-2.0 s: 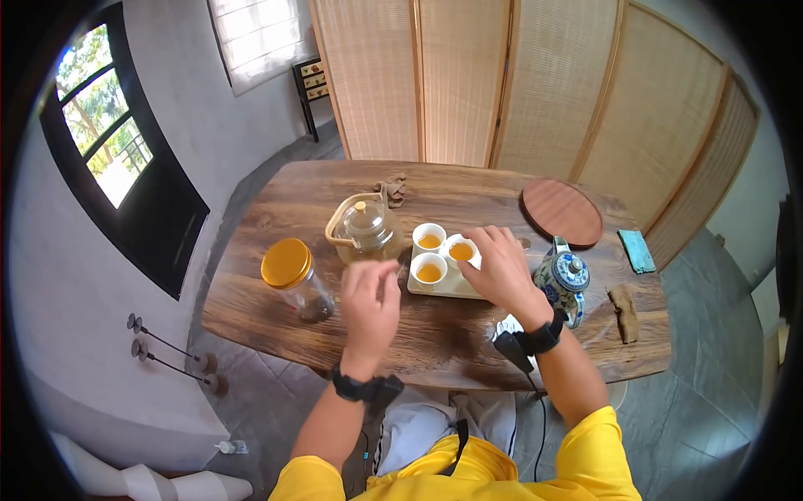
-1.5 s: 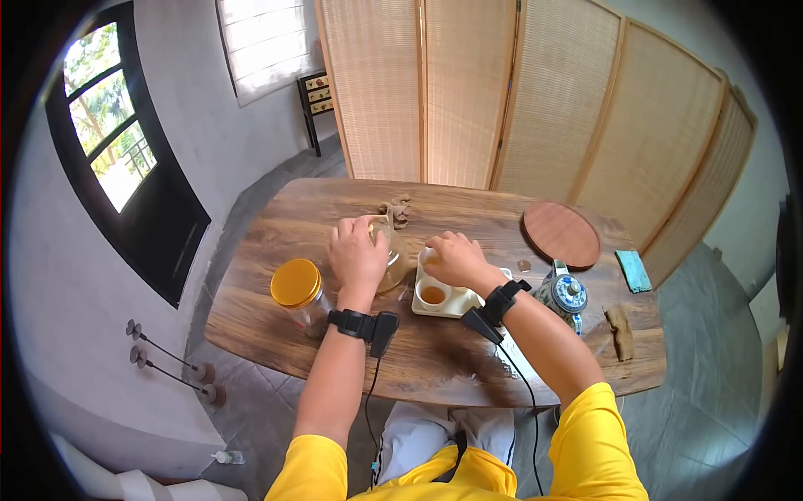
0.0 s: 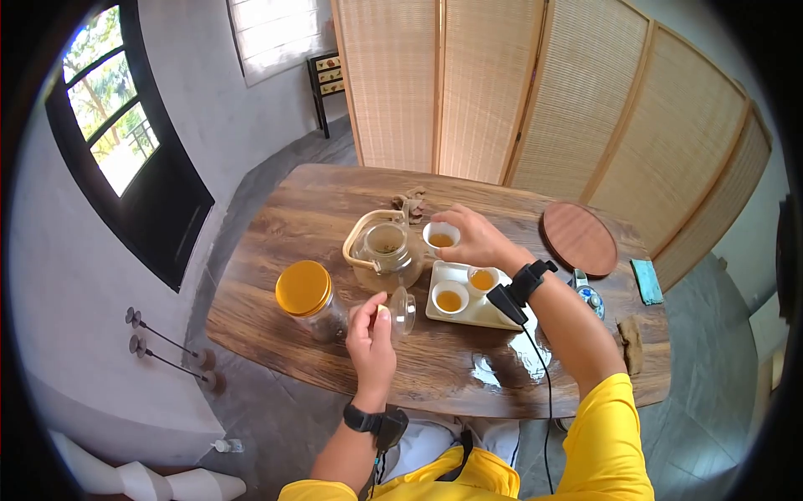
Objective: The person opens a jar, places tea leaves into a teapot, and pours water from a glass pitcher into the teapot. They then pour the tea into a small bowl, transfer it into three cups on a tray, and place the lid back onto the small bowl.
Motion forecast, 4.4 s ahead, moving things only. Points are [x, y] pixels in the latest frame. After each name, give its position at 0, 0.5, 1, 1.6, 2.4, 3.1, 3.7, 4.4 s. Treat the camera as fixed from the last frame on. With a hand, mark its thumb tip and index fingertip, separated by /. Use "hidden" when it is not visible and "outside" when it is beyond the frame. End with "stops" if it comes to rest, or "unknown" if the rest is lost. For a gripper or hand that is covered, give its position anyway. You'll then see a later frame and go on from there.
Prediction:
glass teapot lid: [400, 311] [383, 353] [392, 340] [386, 332] stops
small white teacup: [440, 237] [416, 220] [391, 227] hidden hidden hidden [417, 235] [449, 261]
left hand: [382, 313]/[382, 297] [370, 352]/[373, 340] [392, 343]/[384, 328] [390, 334]/[382, 320] stops
right hand: [441, 253]/[434, 221] [421, 237]/[412, 201] [407, 235]/[391, 211] [390, 227]/[374, 215] [392, 237]/[379, 227] [391, 243]/[389, 237] [430, 246]/[410, 220] [461, 276]/[437, 250]

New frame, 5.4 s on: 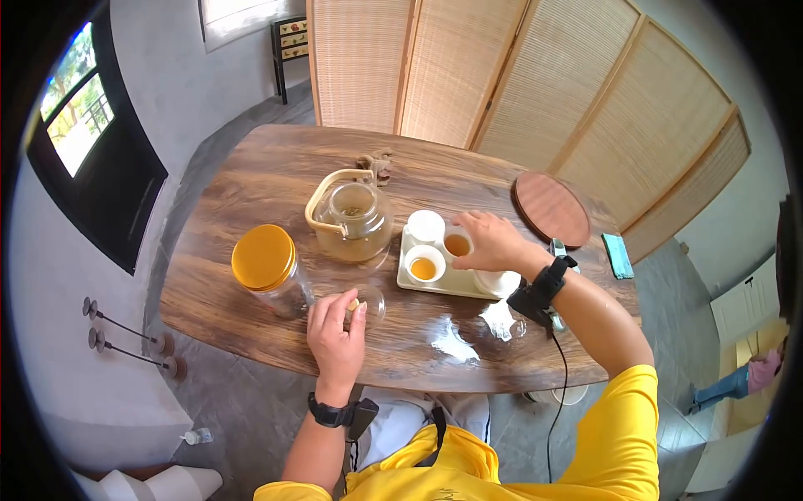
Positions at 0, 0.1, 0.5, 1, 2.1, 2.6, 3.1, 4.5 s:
glass teapot lid: [365, 304] [367, 305] [370, 306] [367, 307] [378, 312] [380, 314] hidden [369, 309]
small white teacup: [458, 243] [458, 243] [466, 234] [410, 178] [382, 160] [374, 155] hidden [456, 233]
left hand: [362, 309]/[354, 294] [363, 310]/[356, 294] [366, 311]/[360, 295] [367, 311]/[361, 295] [371, 315]/[368, 299] [380, 312]/[369, 297] unknown
right hand: [457, 263]/[456, 223] [456, 262]/[456, 224] [465, 248]/[463, 215] [413, 196]/[410, 159] [360, 206]/[357, 196] [345, 187]/[346, 171] unknown

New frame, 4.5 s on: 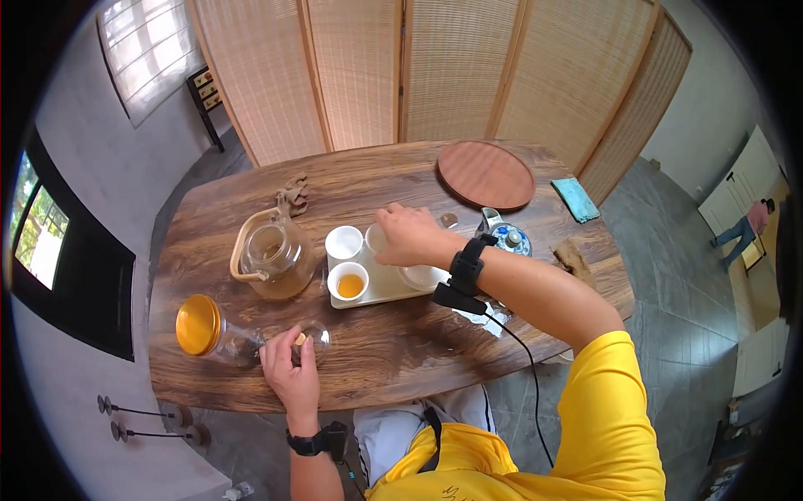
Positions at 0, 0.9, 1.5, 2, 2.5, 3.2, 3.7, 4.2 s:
small white teacup: [349, 283] [345, 283] [312, 238] [276, 220] hidden hidden hidden [296, 239]
right hand: [383, 258]/[385, 226] [342, 300]/[351, 270] [308, 258]/[308, 206] [286, 233]/[260, 198] [266, 223]/[232, 215] [267, 238]/[238, 237] [280, 236]/[253, 231] [305, 248]/[282, 219]

